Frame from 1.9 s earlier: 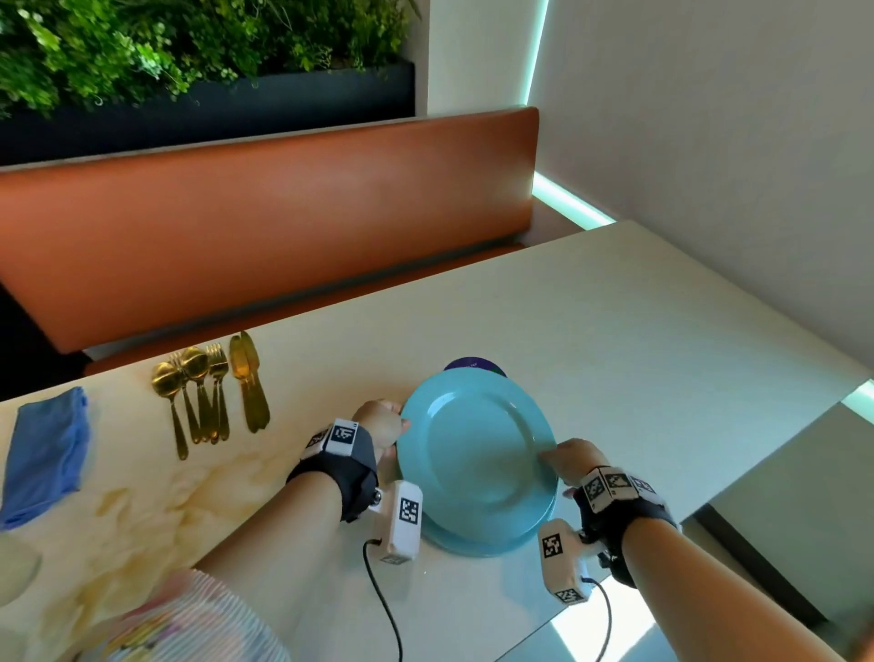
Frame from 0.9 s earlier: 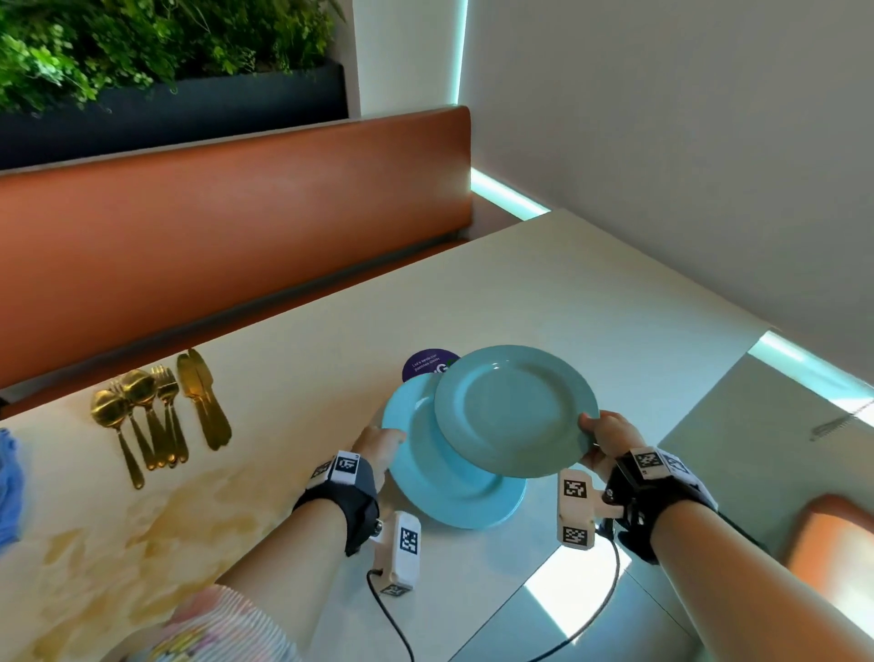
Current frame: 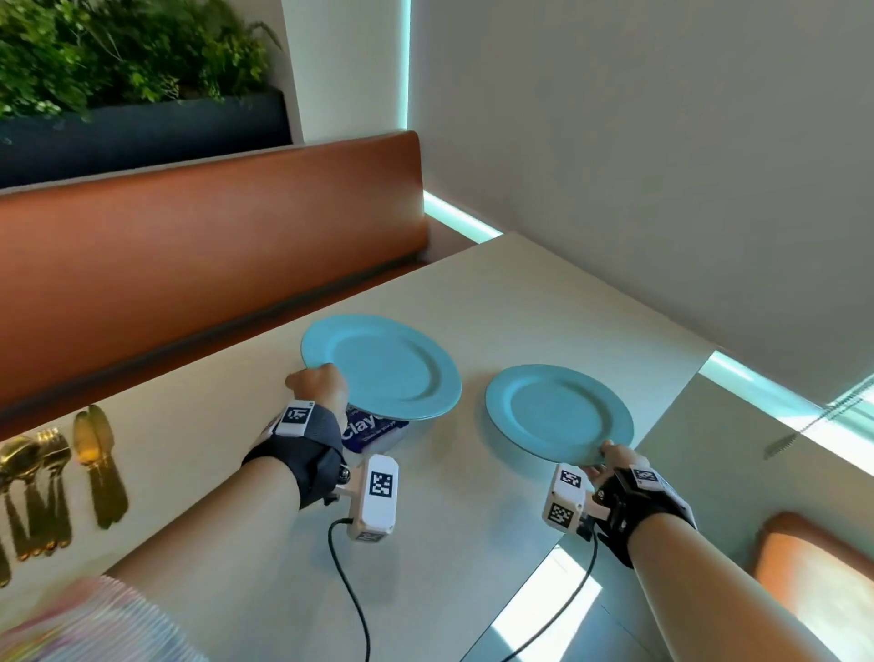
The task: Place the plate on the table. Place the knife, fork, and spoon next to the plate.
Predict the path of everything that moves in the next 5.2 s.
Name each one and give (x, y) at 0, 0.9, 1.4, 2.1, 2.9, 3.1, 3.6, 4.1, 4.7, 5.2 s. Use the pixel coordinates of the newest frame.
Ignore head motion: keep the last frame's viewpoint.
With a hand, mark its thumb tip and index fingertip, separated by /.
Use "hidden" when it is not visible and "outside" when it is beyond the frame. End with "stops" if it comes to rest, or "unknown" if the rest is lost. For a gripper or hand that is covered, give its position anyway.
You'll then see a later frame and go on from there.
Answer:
turquoise plate: (381, 366) (424, 371) (439, 403) (435, 527) (419, 523) (421, 526) (407, 521) stops
turquoise plate: hidden hidden hidden (252, 504) (249, 498) (260, 496) (327, 449) (368, 360) (377, 341) (369, 338)
left hand: (325, 375)/(304, 378) (383, 368)/(371, 370) (393, 394)/(392, 393) (173, 484)/(147, 512) (153, 487)/(149, 510) (164, 482)/(158, 503) (220, 417)/(241, 444) (233, 350)/(239, 378) (257, 355)/(257, 368) (251, 370)/(245, 381)
right hand: (598, 444)/(602, 445) (586, 421)/(599, 441) (554, 426)/(553, 438) (485, 580)/(483, 579) (429, 599)/(436, 606) (429, 613)/(440, 624) (400, 485)/(387, 492) (403, 375)/(400, 373) (390, 358)/(399, 363) (381, 367)/(391, 369)

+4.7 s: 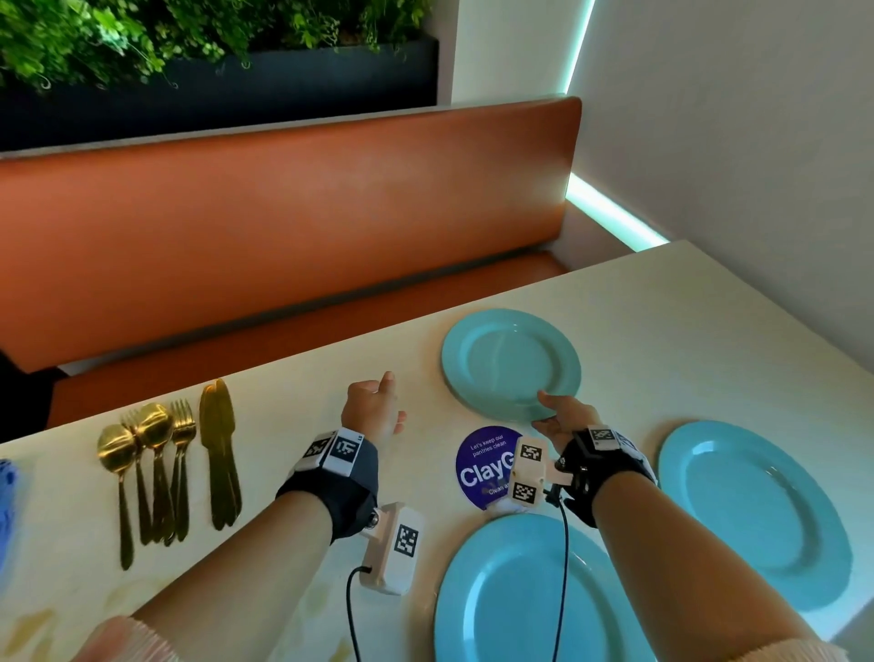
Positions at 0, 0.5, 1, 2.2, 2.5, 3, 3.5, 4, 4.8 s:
bunch of gold cutlery: (150, 474) (150, 474) (150, 474) (153, 452) (139, 449) (132, 447) (143, 455) (174, 456) (245, 600)
left hand: (387, 371)/(381, 379) (379, 388)/(367, 393) (257, 454)/(243, 455) (161, 477)/(166, 480) (154, 478)/(160, 469) (135, 462)/(127, 463) (147, 467)/(152, 477) (190, 458)/(204, 471) (262, 628)/(273, 623)
right hand: (531, 397)/(537, 400) (520, 408)/(529, 409) (426, 432)/(420, 438) (266, 466)/(279, 463) (228, 475)/(252, 463) (221, 489)/(219, 493) (227, 490)/(228, 501) (199, 508)/(203, 516) outside

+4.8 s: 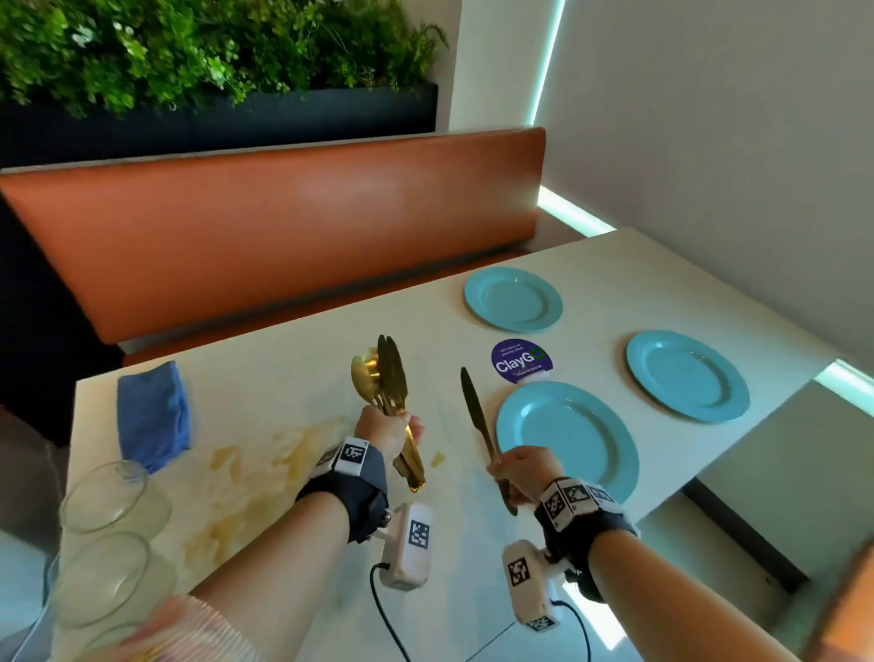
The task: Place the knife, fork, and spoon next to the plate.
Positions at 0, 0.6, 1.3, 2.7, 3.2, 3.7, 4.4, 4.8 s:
bunch of gold cutlery: (389, 403) (392, 445) (402, 459) (420, 456) (442, 404) (478, 360) (533, 341) (539, 345)
gold knife: (485, 434) (489, 484) (489, 490) (497, 499) stops
gold knife: hidden hidden hidden hidden (454, 405) (576, 383) (626, 409) (626, 413)
gold knife: hidden hidden hidden hidden hidden (489, 359) (540, 342) (547, 344)
left hand: (404, 414)/(407, 416) (405, 454)/(404, 453) (414, 465)/(415, 464) (432, 461)/(438, 464) (464, 417)/(448, 421) (494, 368)/(500, 374) (541, 349)/(548, 349) (548, 352)/(556, 354)
right hand: (491, 465)/(496, 472) (514, 521)/(508, 522) (513, 528)/(512, 522) (506, 503)/(508, 496) (461, 443)/(468, 450) (589, 411)/(590, 408) (648, 427)/(653, 421) (659, 430)/(654, 425)

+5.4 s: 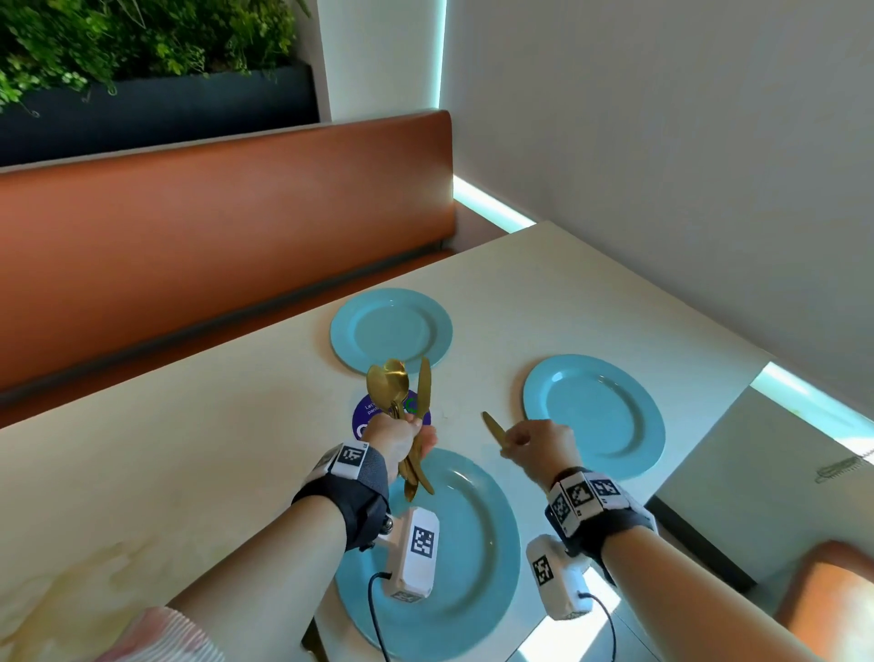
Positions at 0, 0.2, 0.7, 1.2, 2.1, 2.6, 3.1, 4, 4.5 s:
bunch of gold cutlery: (402, 418) (403, 417) (338, 412) (214, 370) (181, 368) (195, 368) (223, 367) (323, 436) (355, 431)
gold knife: (419, 416) (424, 416) (371, 420) (324, 402) (310, 356) (306, 354) (310, 359) stops
gold fork: hidden hidden hidden hidden hidden hidden (231, 363) (436, 430) (541, 447)
gold fork: hidden hidden hidden hidden hidden hidden hidden (341, 438) (372, 427)
left hand: (415, 420)/(419, 424) (410, 415)/(424, 427) (352, 424)/(362, 440) (227, 372)/(234, 373) (193, 375)/(194, 374) (198, 380)/(210, 373) (230, 382)/(244, 375) (339, 450)/(341, 445) (364, 442)/(368, 440)
right hand: (507, 450)/(502, 442) (453, 424)/(435, 418) (363, 428)/(352, 429) (336, 410)/(340, 406) (307, 365)/(325, 367) (300, 359)/(319, 362) (239, 368)/(242, 381) (435, 429)/(434, 439) (541, 467)/(555, 459)

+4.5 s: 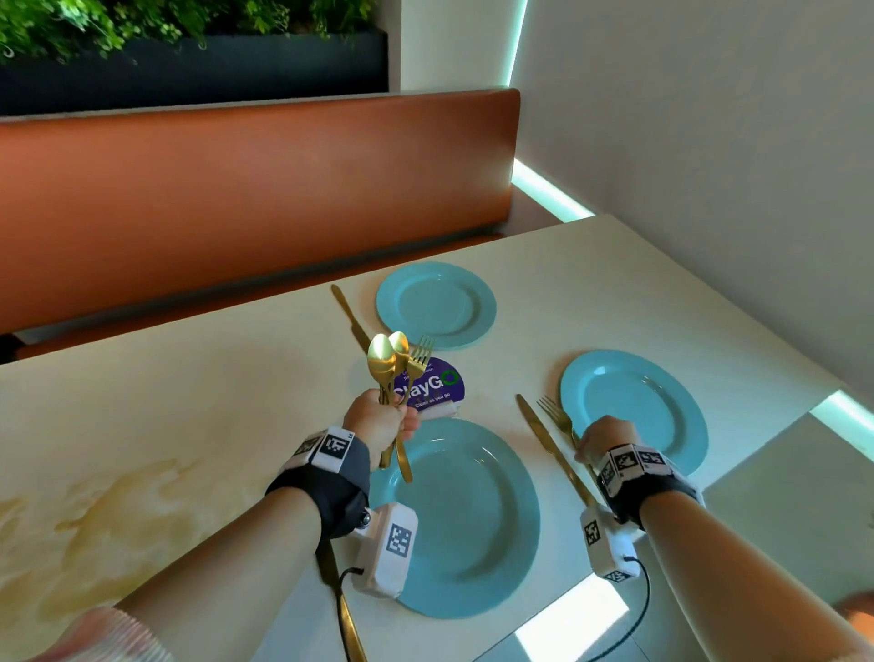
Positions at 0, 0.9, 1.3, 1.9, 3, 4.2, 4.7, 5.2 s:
bunch of gold cutlery: (392, 390) (403, 386) (404, 389) (412, 413) (183, 517) (208, 510) (228, 476) (355, 413)
gold fork: (408, 389) (415, 389) (415, 392) (430, 420) (366, 566) (344, 571) (357, 595) (357, 595)
gold spoon: hidden hidden hidden hidden hidden hidden (244, 492) (444, 441)
left hand: (399, 403)/(404, 401) (408, 396)/(410, 391) (410, 400)/(413, 395) (418, 422)/(425, 418) (191, 538)/(195, 538) (209, 523)/(222, 519) (238, 484)/(254, 490) (360, 431)/(368, 432)
right hand: (569, 458)/(585, 452) (572, 430)/(577, 435) (573, 436)/(579, 440) (503, 433)/(506, 444) (366, 585)/(379, 579) (364, 566)/(371, 561) (260, 491)/(272, 507) (448, 443)/(444, 457)

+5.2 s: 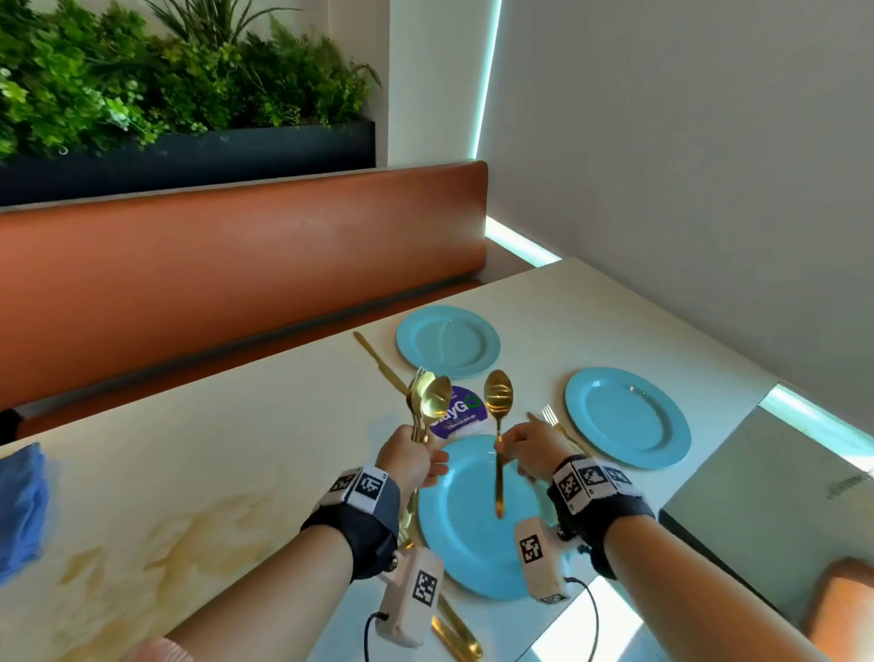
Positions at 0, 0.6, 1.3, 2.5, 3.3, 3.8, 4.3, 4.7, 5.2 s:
bunch of gold cutlery: (422, 426) (458, 406) (471, 406) (532, 362) (538, 361) (528, 359) hidden hidden hidden
gold fork: hidden hidden hidden (529, 362) (535, 361) (525, 359) (514, 357) (473, 368) (399, 322)
gold spoon: (498, 440) (555, 469) (550, 467) (555, 475) stops
gold spoon: hidden hidden hidden (644, 369) (664, 390) (654, 385) (662, 386) stops
gold spoon: hidden hidden hidden (534, 362) (539, 363) (529, 361) (527, 360) (482, 390) (518, 338)
left hand: (428, 441)/(435, 440) (464, 419)/(468, 417) (471, 427)/(483, 417) (537, 378)/(544, 369) (541, 377)/(548, 368) (533, 375)/(539, 366) (523, 363)/(513, 360) (480, 371)/(482, 379) (407, 319)/(411, 325)
right hand: (498, 444)/(500, 454) (566, 466)/(565, 469) (557, 467)/(556, 465) (643, 370)/(637, 376) (661, 390)/(664, 399) (659, 384)/(658, 390) (536, 351)/(525, 351) (488, 379)/(483, 382) (516, 336)/(521, 340)

